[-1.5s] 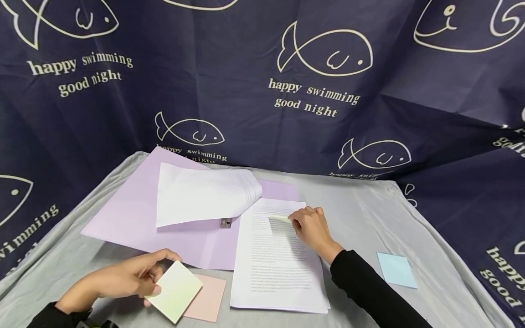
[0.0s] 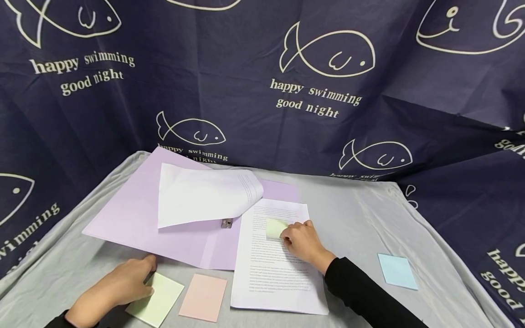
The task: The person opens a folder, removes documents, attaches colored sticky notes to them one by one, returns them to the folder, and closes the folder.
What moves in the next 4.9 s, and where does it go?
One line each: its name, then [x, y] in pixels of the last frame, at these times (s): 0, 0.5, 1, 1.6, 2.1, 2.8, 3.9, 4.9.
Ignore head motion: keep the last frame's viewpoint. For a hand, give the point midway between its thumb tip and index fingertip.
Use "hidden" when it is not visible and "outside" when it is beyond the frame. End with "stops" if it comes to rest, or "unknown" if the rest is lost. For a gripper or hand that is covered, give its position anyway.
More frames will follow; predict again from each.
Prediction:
pale green sticky note pad: [156, 300] [156, 281] stops
left hand: [148, 286] [152, 286] [203, 279] [235, 305] [236, 309] [239, 308] stops
right hand: [283, 243] [278, 249] [270, 241] [262, 245] [262, 245] [279, 246] [259, 249] [289, 248]

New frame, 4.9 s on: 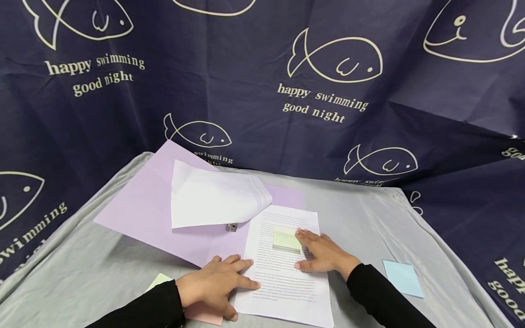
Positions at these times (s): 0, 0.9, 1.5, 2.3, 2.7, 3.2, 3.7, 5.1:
printed white paper sheet: [285, 264] [285, 264] [285, 264] [285, 262] [286, 261] [287, 259] [277, 230] [243, 180]
left hand: [245, 310] [246, 310] [247, 308] [241, 297] [239, 295] [237, 291] [225, 249] [179, 208]
right hand: [294, 251] [314, 250] [330, 261] stops

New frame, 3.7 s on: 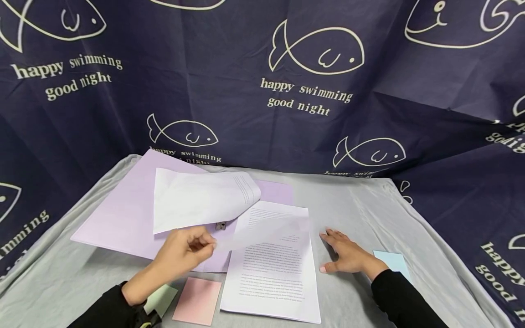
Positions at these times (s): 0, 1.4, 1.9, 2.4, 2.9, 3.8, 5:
printed white paper sheet: [262, 228] [228, 179] [212, 181] [204, 193] stops
left hand: [210, 250] [162, 211] [150, 210] [145, 216] [144, 218] [136, 233] [216, 265]

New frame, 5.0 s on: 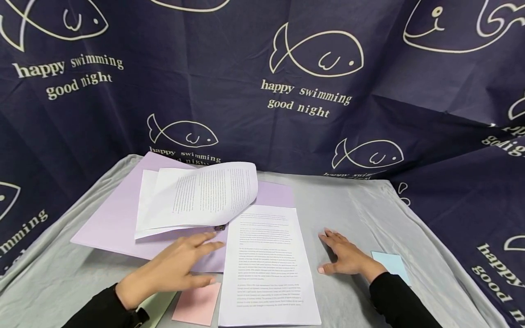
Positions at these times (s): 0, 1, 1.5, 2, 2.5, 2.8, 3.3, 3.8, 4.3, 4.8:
blue sticky note pad: [392, 265] [392, 265] [392, 265] [384, 268] [381, 270] [380, 270] [381, 271] [379, 264] [347, 245] [316, 246]
left hand: [216, 265] [223, 312] [223, 312] [222, 312] [222, 311] [222, 311] [223, 308] [222, 306] [224, 297] [236, 278]

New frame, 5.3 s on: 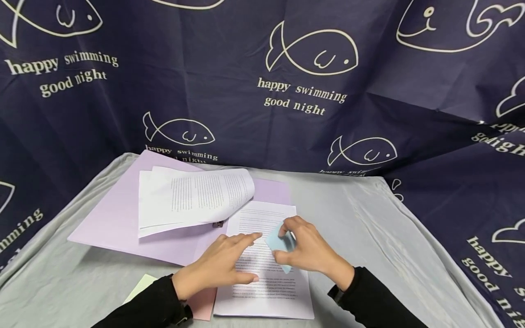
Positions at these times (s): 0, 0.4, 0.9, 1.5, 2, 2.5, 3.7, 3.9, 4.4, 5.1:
blue sticky note pad: [280, 247] [265, 251] [261, 247] [261, 247] [259, 249] [257, 249] [259, 261] [260, 261] [259, 261] [254, 261]
left hand: [256, 258] [259, 257] [258, 257] [257, 257] [255, 253] [250, 247] [246, 253] [246, 253] [245, 254] [239, 255]
right hand: [277, 248] [263, 252] [258, 257] [258, 259] [258, 257] [260, 252] [269, 238] [271, 237] [278, 237] [286, 234]

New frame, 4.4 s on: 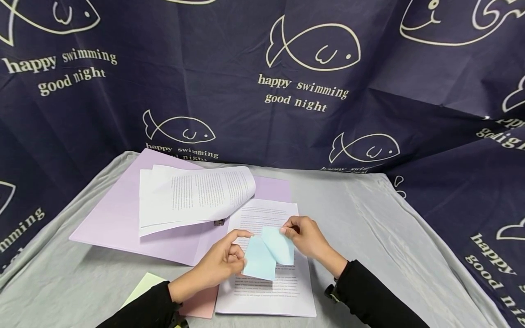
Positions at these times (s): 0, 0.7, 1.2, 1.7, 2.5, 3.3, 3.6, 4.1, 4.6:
blue sticky note pad: [260, 260] [256, 260] [253, 260] [242, 258] [189, 278] [115, 288] [101, 285] [102, 286] [108, 287]
single blue sticky note: [279, 246] [283, 242] [286, 240] [291, 237] [277, 222] [262, 222] [262, 224] [260, 228] [259, 230]
left hand: [246, 253] [241, 254] [237, 254] [225, 252] [174, 267] [100, 277] [82, 274] [89, 277] [91, 284]
right hand: [280, 235] [287, 233] [292, 232] [296, 230] [279, 226] [268, 231] [267, 233] [265, 238] [256, 247]

